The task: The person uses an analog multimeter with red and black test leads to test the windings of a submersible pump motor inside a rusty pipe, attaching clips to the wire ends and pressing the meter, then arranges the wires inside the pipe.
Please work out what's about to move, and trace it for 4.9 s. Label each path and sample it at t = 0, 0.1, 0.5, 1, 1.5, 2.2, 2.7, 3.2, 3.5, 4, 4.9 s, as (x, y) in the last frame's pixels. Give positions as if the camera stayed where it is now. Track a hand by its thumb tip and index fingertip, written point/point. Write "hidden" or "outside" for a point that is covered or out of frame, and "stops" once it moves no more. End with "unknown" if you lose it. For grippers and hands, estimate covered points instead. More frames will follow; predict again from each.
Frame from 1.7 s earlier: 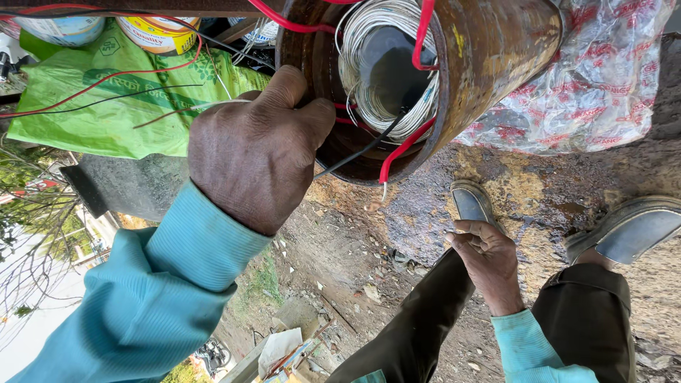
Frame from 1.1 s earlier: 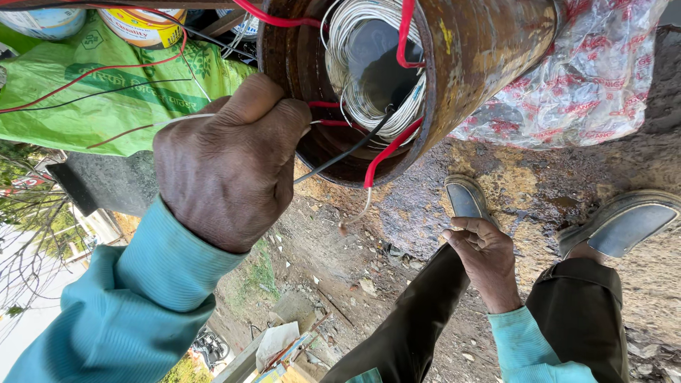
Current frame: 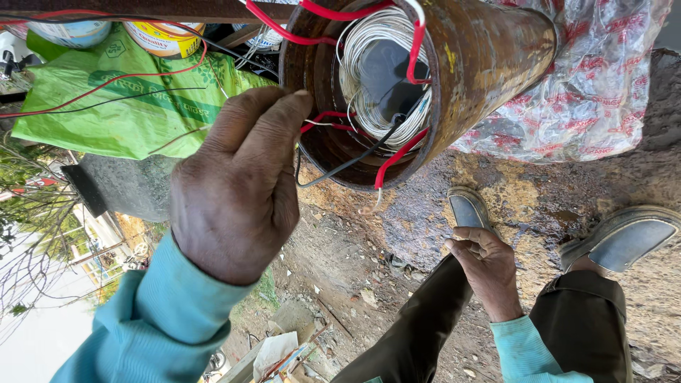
white lead wire with bare copper end: (306, 122) (284, 131) stops
left hand: (290, 138)/(303, 96) (305, 128)/(299, 80) (316, 98)/(286, 38) (409, 339)/(410, 315) outside outside outside outside outside (646, 113)/(637, 111) (661, 96)/(647, 84)
right hand: (445, 238)/(451, 226) (445, 238)/(451, 224) (449, 238)/(456, 224) outside outside unknown

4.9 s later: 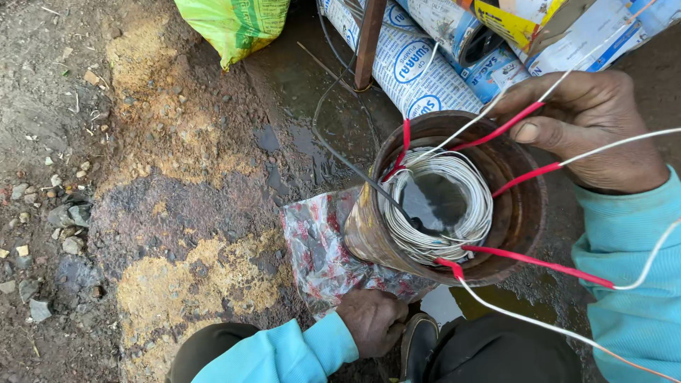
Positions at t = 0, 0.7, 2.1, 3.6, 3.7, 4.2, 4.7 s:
white lead wire with bare copper end: (479, 117) (479, 117) (479, 117) (372, 152) (359, 150) (360, 140) (367, 140)
left hand: (398, 334)/(398, 322) (393, 339)/(398, 328) (379, 233)/(370, 218) (397, 184)/(388, 185) (389, 176)/(382, 176) (389, 164)/(384, 161) (389, 179)/(389, 170)
right hand: (509, 134)/(503, 112) (524, 148)/(524, 142) (503, 143)/(488, 147) (523, 205)/(524, 185) (521, 205)/(524, 185) (508, 211)/(518, 188) (501, 214)/(515, 188)

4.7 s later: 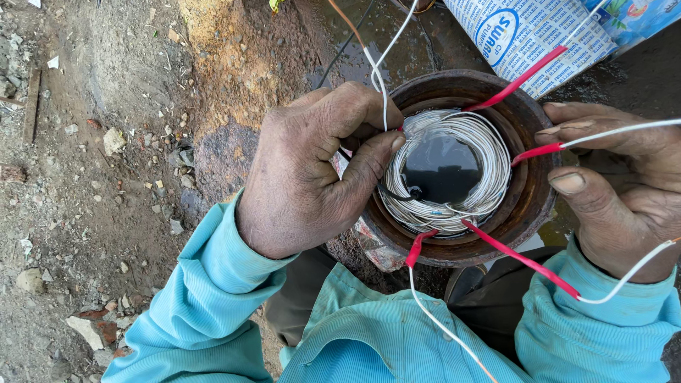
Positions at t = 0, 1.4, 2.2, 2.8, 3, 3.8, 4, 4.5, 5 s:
white lead wire with bare copper end: (382, 90) (412, 59) (383, 34) (394, 32) (395, 32) (408, 89) (408, 89) (408, 89) (412, 104)
left hand: (391, 140)/(389, 131) (394, 181)/(418, 145) (401, 145)/(392, 150) (408, 141)/(390, 148) (411, 138)/(400, 142) (351, 137)/(372, 115) (376, 137)/(385, 116) (336, 113)/(328, 127) (394, 166)/(393, 129)
right hand: (547, 173)/(579, 138) (589, 162)/(580, 147) (600, 156)/(564, 140) (607, 160)/(569, 147) (605, 156)/(568, 147) (601, 156)/(578, 141) (599, 168)/(588, 146) (651, 129)/(660, 84) (662, 148)/(624, 95)

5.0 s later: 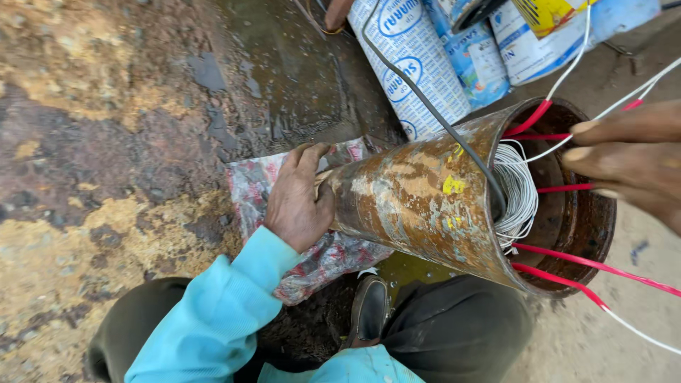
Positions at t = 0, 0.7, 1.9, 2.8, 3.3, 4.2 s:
white lead wire with bare copper end: (591, 121) (533, 166) (576, 181) (545, 180) (548, 181) (551, 186)
left hand: (322, 186)/(323, 144) (331, 209)/(332, 167) (332, 218)/(337, 174) (335, 215)/(338, 175) (334, 217)/(337, 180) (332, 217)/(334, 181)
right hand: (590, 185)/(570, 144) (579, 183)/(575, 159) (618, 201)/(592, 193) (604, 224)/(580, 219) (601, 220)/(580, 213) (601, 223)/(575, 216)

